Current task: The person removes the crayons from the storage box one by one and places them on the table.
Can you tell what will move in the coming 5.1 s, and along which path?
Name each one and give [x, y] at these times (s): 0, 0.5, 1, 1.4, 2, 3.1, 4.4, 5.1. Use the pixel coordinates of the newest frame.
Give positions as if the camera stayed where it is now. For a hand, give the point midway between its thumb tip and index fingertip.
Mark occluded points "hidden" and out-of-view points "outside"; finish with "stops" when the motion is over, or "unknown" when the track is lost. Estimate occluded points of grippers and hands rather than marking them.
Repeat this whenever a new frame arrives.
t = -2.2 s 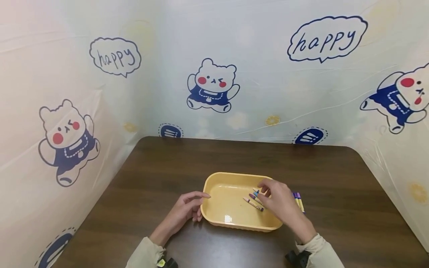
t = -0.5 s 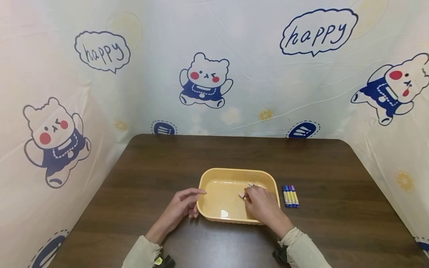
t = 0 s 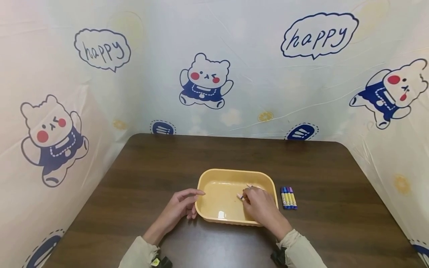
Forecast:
pale pink crayon: [246, 201] [244, 197] [269, 188] [285, 184] [299, 193] [296, 197] hidden [297, 198]
right hand: [238, 201] [236, 198] [261, 189] [279, 184] [292, 192] [291, 196] [265, 184] [243, 194]

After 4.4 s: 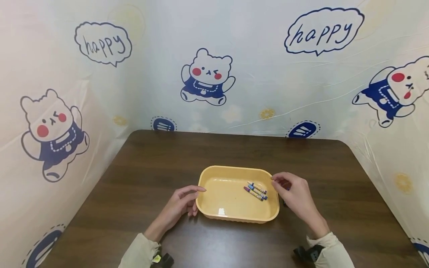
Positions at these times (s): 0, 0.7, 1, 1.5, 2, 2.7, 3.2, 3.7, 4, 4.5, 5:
purple crayon: [253, 194] [253, 194] [253, 193] [251, 198] [250, 197] [248, 192] [259, 192] [273, 187] [284, 184] [300, 186] [304, 192]
right hand: [266, 182] [244, 192] [243, 193] [244, 198] [241, 197] [240, 192] [250, 191] [264, 187] [276, 184] [293, 184] [297, 190]

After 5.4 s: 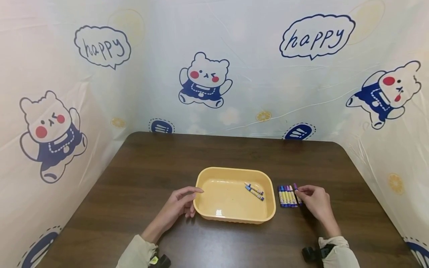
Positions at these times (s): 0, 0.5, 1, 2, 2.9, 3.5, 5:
right hand: [292, 192] [292, 195] [292, 196] [284, 182] [247, 184] [247, 193] [244, 195]

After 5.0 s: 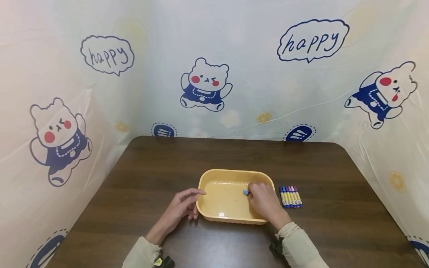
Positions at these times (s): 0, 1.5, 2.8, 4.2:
light blue crayon: [253, 196] [288, 177] [302, 196] [301, 197]
right hand: [245, 195] [278, 176] [296, 194] [292, 189]

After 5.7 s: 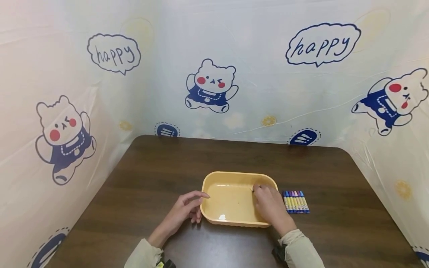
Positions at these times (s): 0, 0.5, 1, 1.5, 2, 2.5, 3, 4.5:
cream crayon: [258, 193] [255, 198] [254, 198] [254, 197] [261, 190] [277, 185] [302, 188] [310, 201]
right hand: [252, 195] [250, 199] [248, 199] [246, 197] [255, 191] [270, 185] [296, 188] [304, 193]

